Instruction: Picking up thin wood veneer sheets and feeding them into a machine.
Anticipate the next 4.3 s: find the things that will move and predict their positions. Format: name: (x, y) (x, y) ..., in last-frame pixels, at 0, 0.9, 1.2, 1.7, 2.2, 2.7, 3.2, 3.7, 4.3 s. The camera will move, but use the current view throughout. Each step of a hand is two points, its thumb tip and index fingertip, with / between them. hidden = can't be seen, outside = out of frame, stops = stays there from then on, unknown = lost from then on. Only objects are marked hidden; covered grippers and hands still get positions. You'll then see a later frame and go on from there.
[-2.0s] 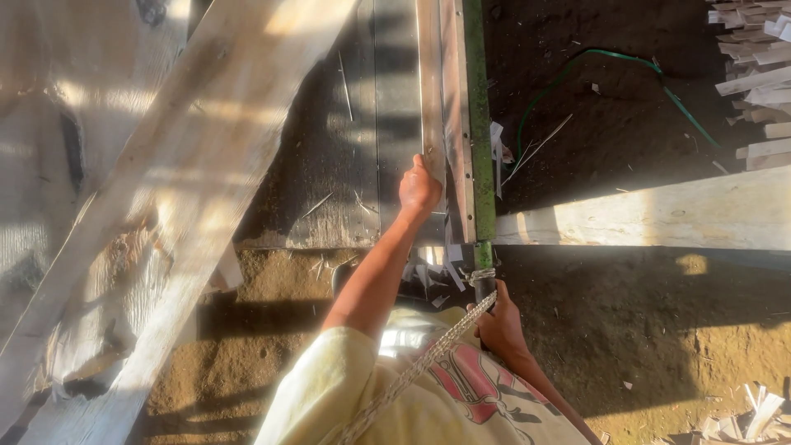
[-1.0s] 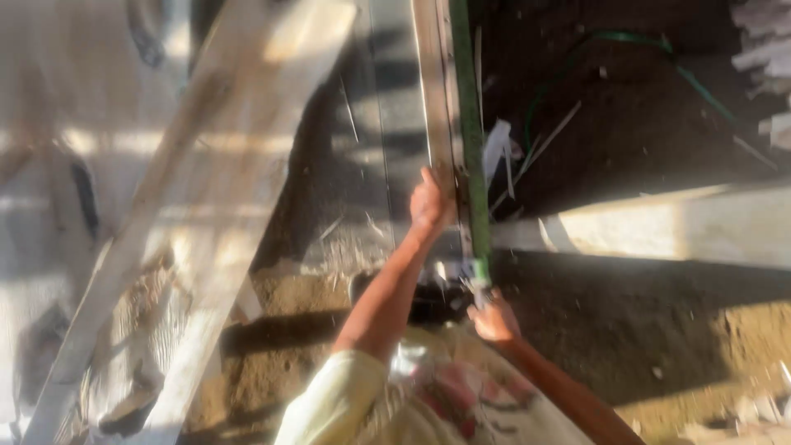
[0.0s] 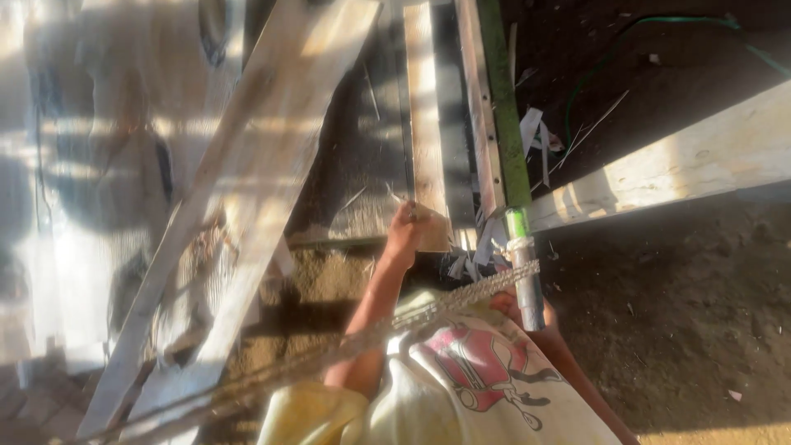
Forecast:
narrow straight veneer strip: (424, 124) (418, 155) (412, 158) (223, 229) outside outside hidden hidden hidden
long veneer sheet with a ragged hole and split end: (251, 179) (251, 179) (251, 179) (251, 179) (251, 179) (251, 179) (251, 179) (251, 179) (245, 222)
left hand: (430, 219)/(423, 203) (431, 252)/(428, 246) (425, 264)/(422, 259) (290, 338)/(289, 318) (154, 408)/(156, 398) outside (146, 373)/(113, 373) (230, 386)/(212, 357) (159, 331)/(139, 318)
right hand: (520, 279)/(497, 265) (475, 257)/(472, 244) (443, 263)/(440, 256) (313, 313)/(307, 300) (247, 381)/(256, 379) (269, 378)/(277, 374) (318, 315)/(326, 316) (266, 324)/(290, 312) (303, 319)/(307, 300)

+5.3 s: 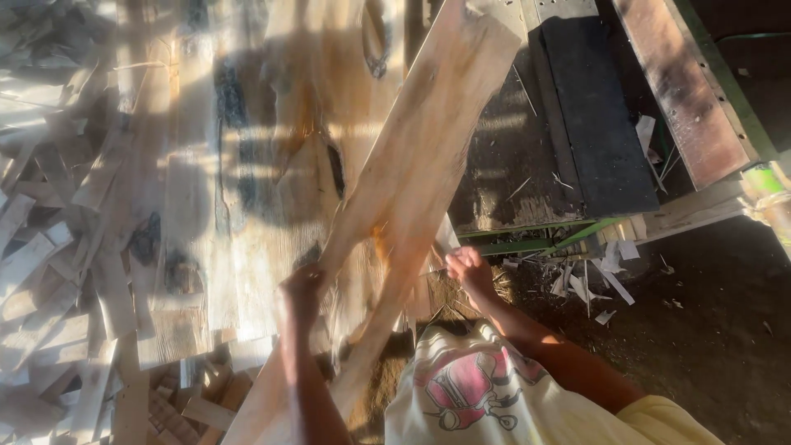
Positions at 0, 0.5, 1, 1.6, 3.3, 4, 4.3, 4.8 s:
long veneer sheet with a ragged hole and split end: (402, 192) (392, 208) (407, 212) (417, 196) outside (388, 29) (357, 65) (418, 86)
left hand: (317, 274)/(319, 266) (375, 237)/(347, 215) (357, 222)/(345, 219) (353, 203)/(352, 198) outside (284, 50)/(295, 49) (272, 91)/(270, 76) (347, 88)/(345, 75)
right hand: (445, 258)/(448, 254) (423, 222)/(429, 219) (443, 238)/(439, 238) (450, 275)/(449, 268) (577, 92)/(578, 90) (563, 125)/(559, 117) (550, 142)/(539, 128) (582, 202)/(578, 192)

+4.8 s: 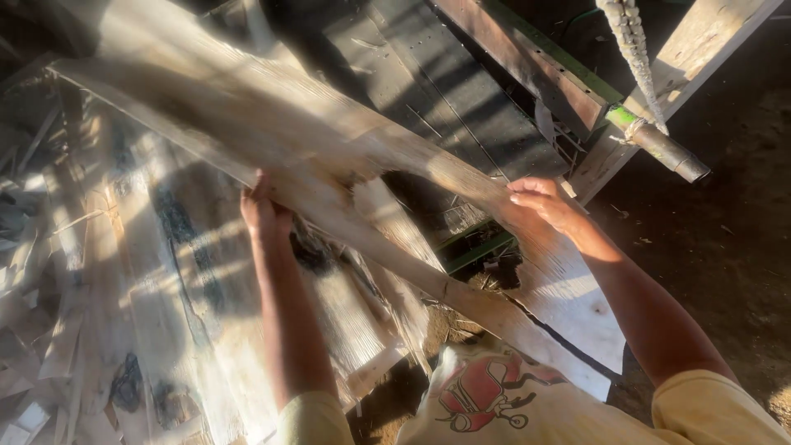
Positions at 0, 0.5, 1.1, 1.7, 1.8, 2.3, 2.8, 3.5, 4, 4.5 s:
green cutter lever with blade and metal handle: (581, 84) (581, 84) (581, 84) (581, 84) (581, 84) (584, 64) (583, 73) (580, 76) (579, 73) (567, 117)
long veneer sheet with a ragged hole and split end: (321, 155) (429, 128) (513, 139) (520, 139) (515, 128) (501, 113) (511, 110) (505, 108) (506, 114) (511, 131)
left hand: (263, 173)/(259, 161) (367, 148)/(364, 141) (456, 138)/(458, 143) (498, 129)/(492, 123) (500, 130)/(483, 120) (488, 109)/(461, 97) (493, 96)/(468, 80) (489, 95)/(466, 78) (487, 97)/(465, 79) (483, 94)/(469, 87)
right hand: (512, 198)/(507, 189) (606, 219)/(600, 212) (675, 222)/(667, 217) (686, 217)/(679, 209) (685, 204)/(678, 198) (657, 177)/(642, 142) (641, 176)/(644, 148) (637, 173)/(634, 144) (640, 174)/(638, 140) (614, 208)/(618, 181)

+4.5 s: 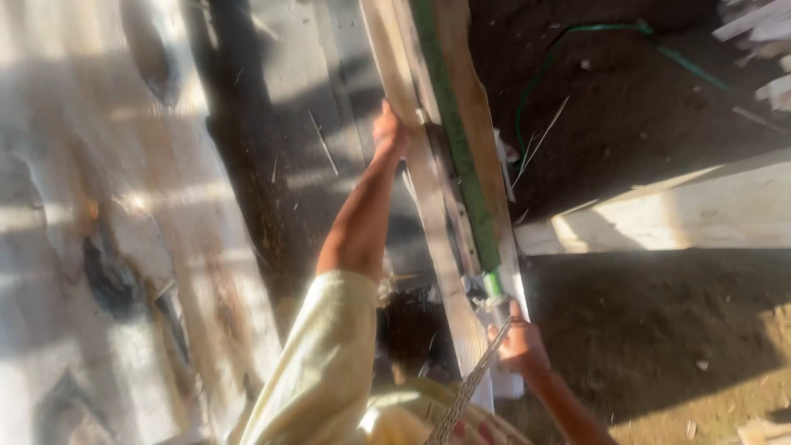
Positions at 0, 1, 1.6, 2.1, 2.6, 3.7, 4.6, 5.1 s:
green cutter lever with blade and metal handle: (471, 198) (500, 232) (500, 232) (493, 233) (486, 218) (492, 239) (515, 252) (515, 252)
long veneer sheet with a ragged hole and split end: (420, 161) (196, 226) (164, 306) (150, 327) (185, 251) (163, 275) (317, 275) (308, 313)
left hand: (396, 105)/(382, 88) (153, 228)/(114, 213) (88, 329)/(67, 316) (127, 348)/(97, 349) (154, 283)/(156, 260) (171, 282)/(152, 274) (341, 303)/(318, 283) (348, 335)/(345, 340)
right hand: (488, 314)/(502, 284) (535, 351)/(523, 315) (527, 311)/(535, 291) (527, 371)/(518, 317) (505, 347)/(511, 306) (535, 353)/(516, 325) (473, 367)/(466, 356) (486, 370)/(484, 361)

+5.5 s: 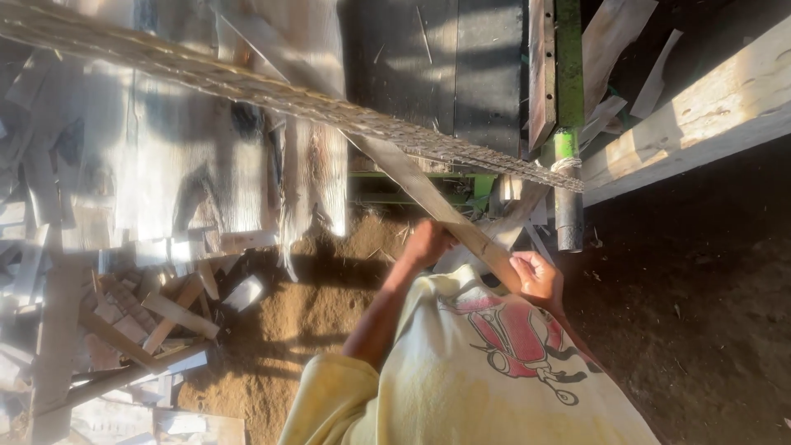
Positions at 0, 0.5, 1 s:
long veneer sheet with a ragged hole and split end: (383, 155) (403, 160) (380, 145)
left hand: (450, 236)/(453, 232) (423, 194)/(430, 190) (410, 191)/(413, 188)
right hand: (517, 261)/(515, 257) (515, 262)/(517, 254) (547, 262)/(545, 255)

